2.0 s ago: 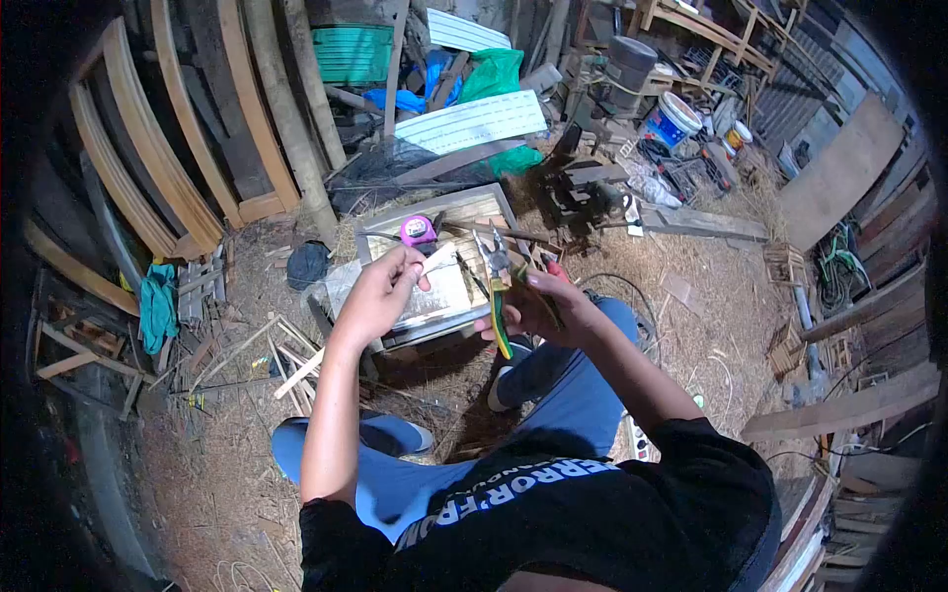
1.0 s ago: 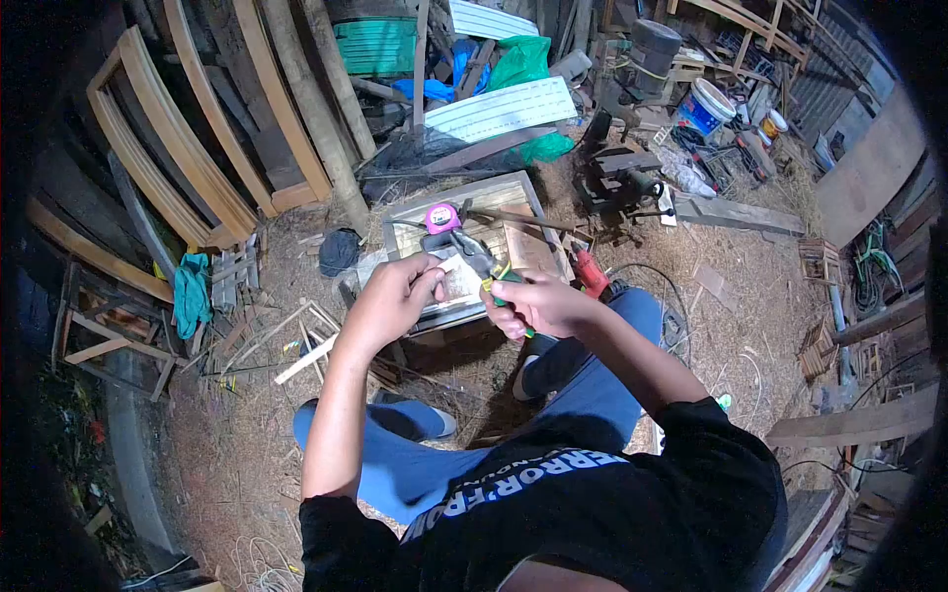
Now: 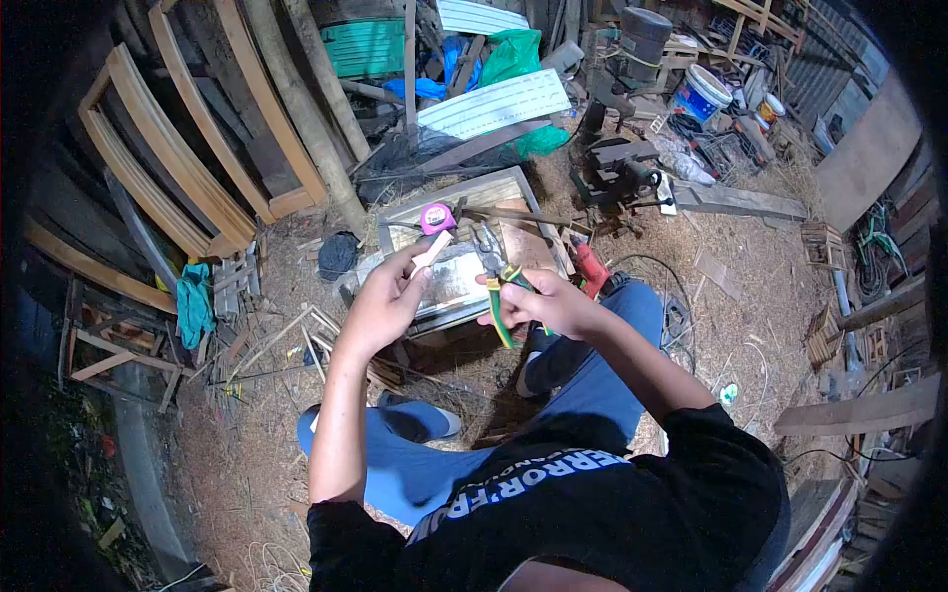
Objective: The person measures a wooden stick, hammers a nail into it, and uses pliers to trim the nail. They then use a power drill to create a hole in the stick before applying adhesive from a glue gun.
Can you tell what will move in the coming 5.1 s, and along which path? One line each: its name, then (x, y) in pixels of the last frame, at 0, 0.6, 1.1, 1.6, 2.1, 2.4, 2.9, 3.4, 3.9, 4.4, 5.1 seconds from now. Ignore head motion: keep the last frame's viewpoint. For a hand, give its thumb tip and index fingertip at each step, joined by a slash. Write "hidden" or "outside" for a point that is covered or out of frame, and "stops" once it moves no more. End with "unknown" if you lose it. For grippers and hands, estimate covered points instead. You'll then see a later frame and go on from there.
thin pale wooden stick: (385, 303) (364, 327) (359, 327) (360, 324) (353, 332) (356, 326) (378, 332) (390, 322) (385, 330) (396, 300) (385, 311)
green and yellow pliers: (499, 277) (484, 288) (490, 292) (484, 280) (515, 272) (525, 284) (494, 244) (496, 258) stops
wooden-handled hammer: (514, 215) (514, 215) (514, 215) (514, 215) (514, 215) (514, 215) (514, 215) (514, 215) (514, 223) (513, 227) (498, 233)
left hand: (427, 271)/(430, 262) (432, 284)/(425, 289) (426, 289)/(426, 280) (423, 285)/(420, 278) (396, 283)/(392, 284) (399, 288)/(399, 281) (429, 288)/(429, 281) (431, 286)/(424, 285) (425, 291)/(420, 290) (431, 277)/(435, 267) (415, 285)/(409, 274)
right hand: (502, 288)/(495, 306) (490, 299)/(473, 302) (480, 308)/(470, 316) (466, 302)/(471, 307) (499, 275)/(496, 284) (510, 283)/(512, 301) (503, 256)/(506, 240) (513, 258)/(517, 243) (541, 236)/(541, 217) (534, 248)/(539, 231) (506, 268)/(516, 264)

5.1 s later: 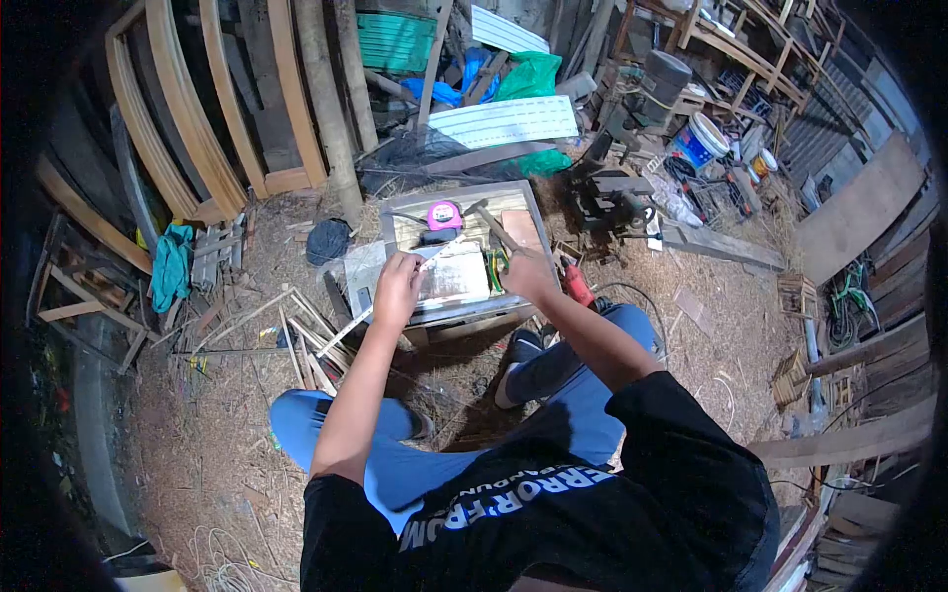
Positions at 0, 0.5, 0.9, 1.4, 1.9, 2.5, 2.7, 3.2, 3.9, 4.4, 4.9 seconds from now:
thin pale wooden stick: (388, 295) (407, 269) (422, 258) (438, 254) (428, 252) (439, 255) (448, 256) (463, 276) (527, 260) (537, 253) (537, 245)
green and yellow pliers: (496, 262) (514, 224) (501, 238) stops
left hand: (422, 273)/(419, 262) (405, 235)/(404, 226) (403, 218)/(411, 213) (402, 215)/(410, 205) (378, 247)/(373, 244) (388, 247)/(385, 249) (396, 248)/(392, 250) (466, 283)/(462, 268) (512, 261)/(514, 252) (531, 254)/(531, 247) (538, 252)/(537, 239)
right hand: (507, 273)/(516, 270) (522, 227)/(532, 221) (512, 229)/(517, 216) (482, 307)/(476, 297) (504, 277)/(497, 270) (512, 285)/(505, 277) (521, 285)/(515, 275) (523, 264)/(518, 258) (587, 304)/(592, 310) (570, 302)/(580, 307) (564, 301)/(573, 303)

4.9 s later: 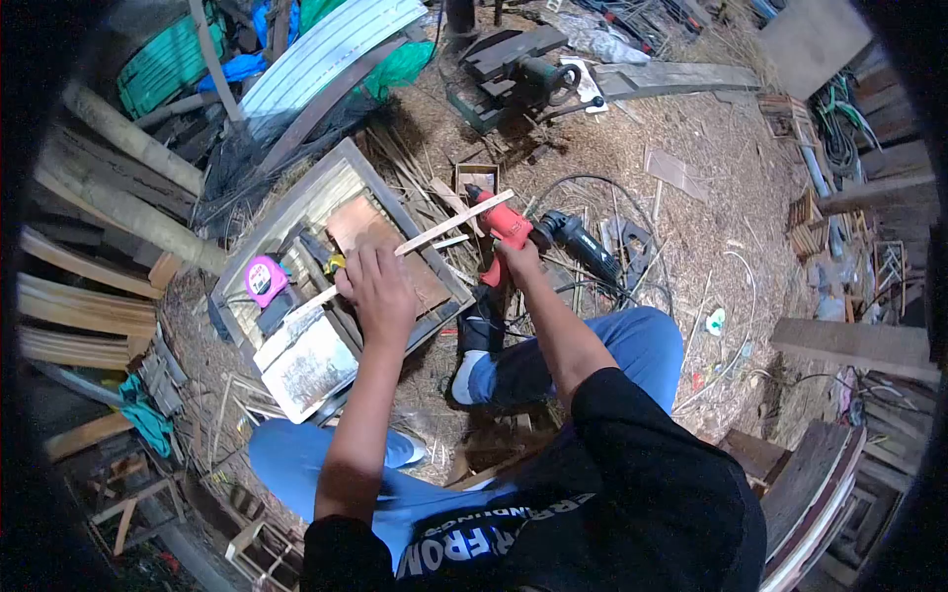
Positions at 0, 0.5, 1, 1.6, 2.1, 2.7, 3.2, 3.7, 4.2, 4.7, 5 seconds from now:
thin pale wooden stick: (394, 253) (378, 257) (366, 249) (353, 309) (340, 323) (346, 316) (347, 315) (351, 312) (350, 311) (353, 309) (357, 306)
red power drill: (505, 223) (507, 203) (629, 198) (580, 297) (558, 292) (647, 299) (728, 135) (699, 168) (587, 120) (559, 134) (556, 135)
left hand: (401, 261)/(389, 243) (399, 260)/(386, 242) (370, 256)/(365, 247) (350, 318)/(337, 304) (350, 325)/(336, 311) (357, 323)/(339, 306) (354, 323)/(337, 308) (358, 324)/(336, 304) (356, 319)/(328, 304) (359, 324)/(339, 300) (358, 321)/(334, 288)
right hand: (498, 243)/(512, 235) (502, 221)/(510, 209) (620, 227)/(645, 203) (593, 322)/(610, 274) (571, 303)/(583, 269) (657, 314)/(669, 262) (718, 210)/(704, 163) (708, 261)/(674, 189) (609, 189)/(566, 171) (542, 142)/(531, 146) (545, 149)/(545, 150)

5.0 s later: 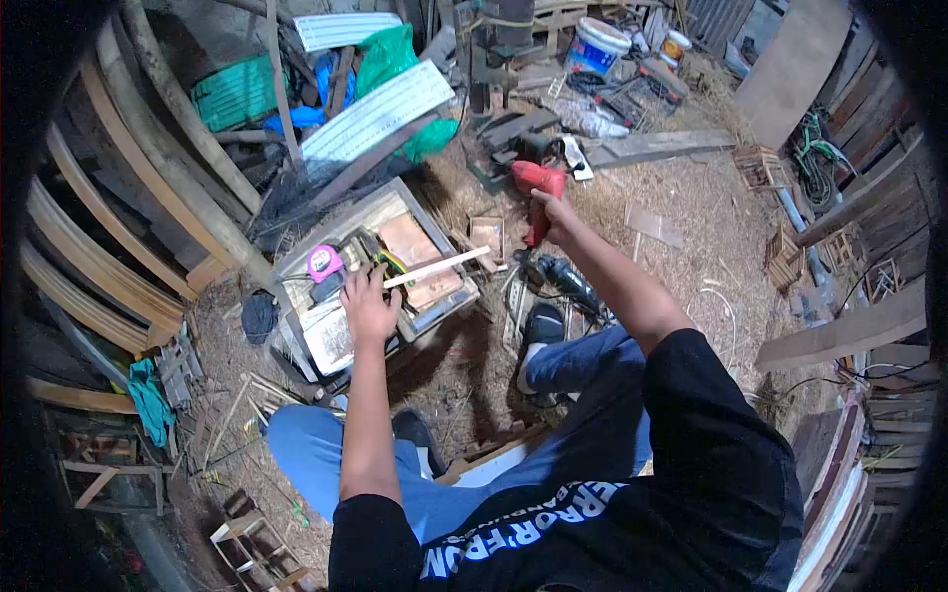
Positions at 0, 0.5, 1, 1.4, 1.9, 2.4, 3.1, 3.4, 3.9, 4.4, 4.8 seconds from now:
thin pale wooden stick: (396, 281) (400, 281) (404, 281) (404, 280) (405, 279) (395, 280) (324, 338) (320, 344) (306, 351) stops
red power drill: (538, 179) (538, 238) (531, 256) (525, 259) (530, 253) (565, 195) (443, 215) (399, 258) (402, 249) (428, 254) (412, 189)
left hand: (394, 292)/(381, 266) (388, 290)/(375, 268) (390, 290)/(378, 268) (390, 291)/(380, 270) (392, 291)/(380, 271) (396, 285)/(390, 277) (323, 346)/(315, 338) (331, 349)/(320, 326) (344, 333)/(338, 320) stops
right hand: (531, 190)/(532, 192) (528, 245)/(528, 246) (521, 264)/(521, 263) (514, 265)/(515, 265) (519, 261)/(520, 260) (558, 215)/(561, 209) (473, 242)/(467, 207) (425, 289)/(413, 249) (426, 287)/(428, 268) (458, 279)/(457, 282) (454, 231)/(453, 222)

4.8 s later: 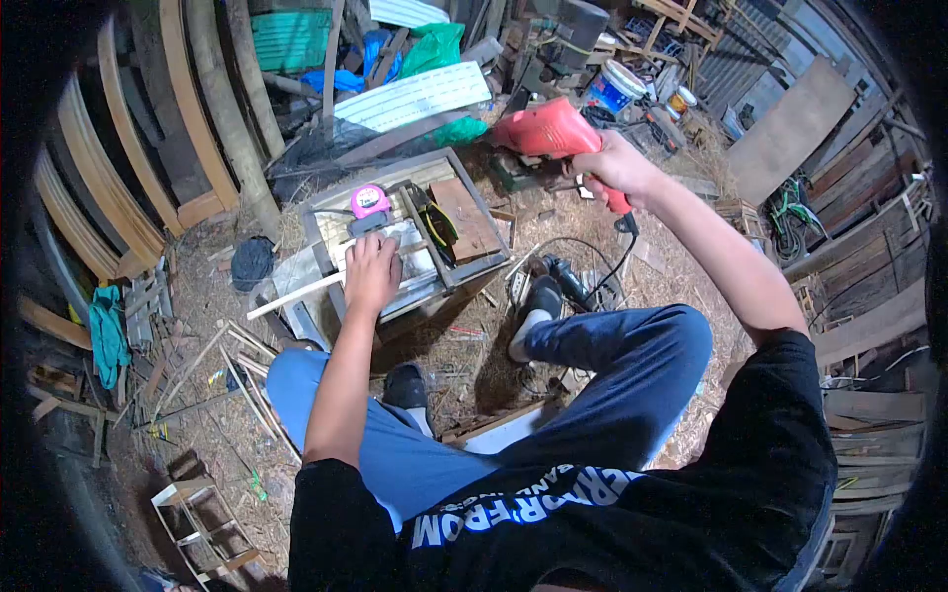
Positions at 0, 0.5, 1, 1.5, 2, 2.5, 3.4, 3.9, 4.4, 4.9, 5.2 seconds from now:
red power drill: (545, 130) (489, 145) (441, 177) (436, 179) (436, 186) (432, 188) stops
right hand: (571, 169)/(568, 164) (523, 176)/(518, 170) (437, 173)/(463, 196) (429, 147)/(441, 189) (432, 159)/(438, 192) (425, 160)/(436, 195) (420, 164)/(433, 195) (423, 164)/(435, 193) (413, 159)/(435, 197) (410, 161)/(432, 193) (414, 168)/(434, 196)

